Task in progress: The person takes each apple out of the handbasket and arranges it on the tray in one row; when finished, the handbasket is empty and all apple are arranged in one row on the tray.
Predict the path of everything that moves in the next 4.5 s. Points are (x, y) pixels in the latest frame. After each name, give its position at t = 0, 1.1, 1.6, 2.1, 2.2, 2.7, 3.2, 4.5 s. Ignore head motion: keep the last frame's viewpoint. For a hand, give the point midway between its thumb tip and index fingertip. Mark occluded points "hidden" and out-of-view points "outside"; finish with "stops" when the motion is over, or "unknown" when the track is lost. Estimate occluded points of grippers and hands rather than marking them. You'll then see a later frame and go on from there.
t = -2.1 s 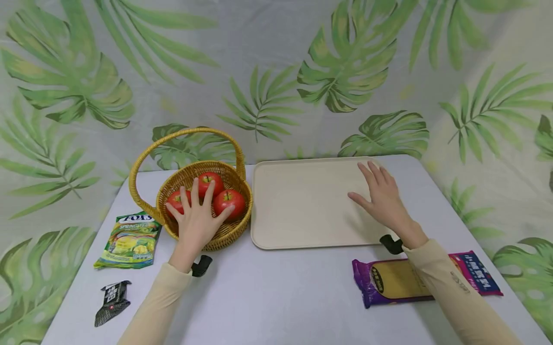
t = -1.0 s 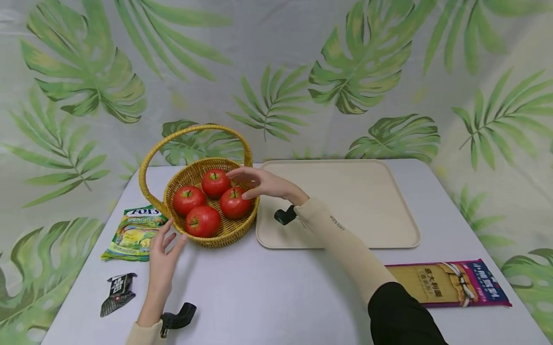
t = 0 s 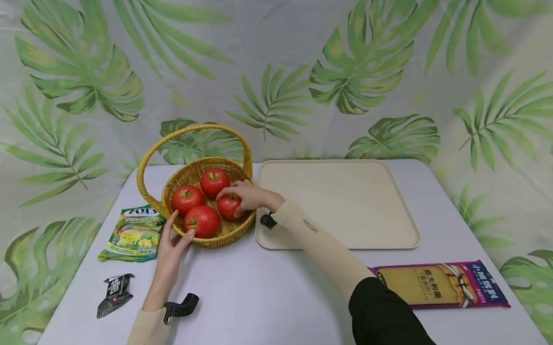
red apple: (231, 205) (277, 174) (279, 186) stops
red apple: (202, 221) (202, 221) (202, 221) (202, 221) (202, 221) (202, 221) (202, 221) (222, 197)
right hand: (232, 207) (276, 171) (278, 183) (275, 187) (276, 185) (256, 180) (213, 208) (223, 192)

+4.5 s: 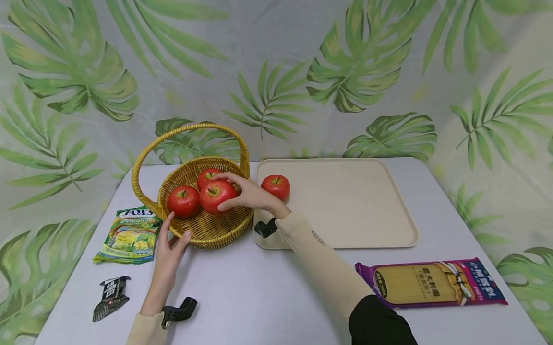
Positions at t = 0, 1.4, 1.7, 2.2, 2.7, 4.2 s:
red apple: (219, 197) (310, 189) stops
right hand: (220, 193) (315, 181) (316, 182) (307, 173) (246, 183) (214, 179)

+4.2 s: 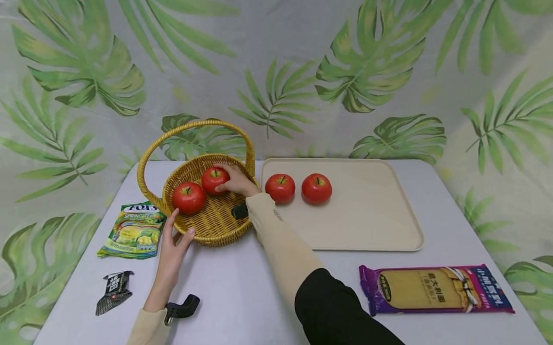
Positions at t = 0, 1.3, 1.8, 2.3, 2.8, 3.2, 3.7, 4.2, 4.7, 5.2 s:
red apple: (216, 181) (226, 182) (295, 176) (358, 178) (352, 191) stops
right hand: (219, 176) (233, 176) (302, 171) (364, 173) (357, 187) (358, 183) (336, 175) (265, 182) (219, 181) (205, 178)

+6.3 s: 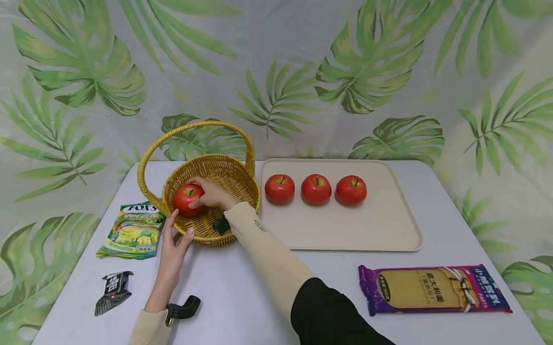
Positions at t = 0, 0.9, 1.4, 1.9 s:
red apple: (190, 199) (229, 180) (317, 173) (390, 177)
right hand: (194, 194) (234, 174) (322, 166) (397, 172)

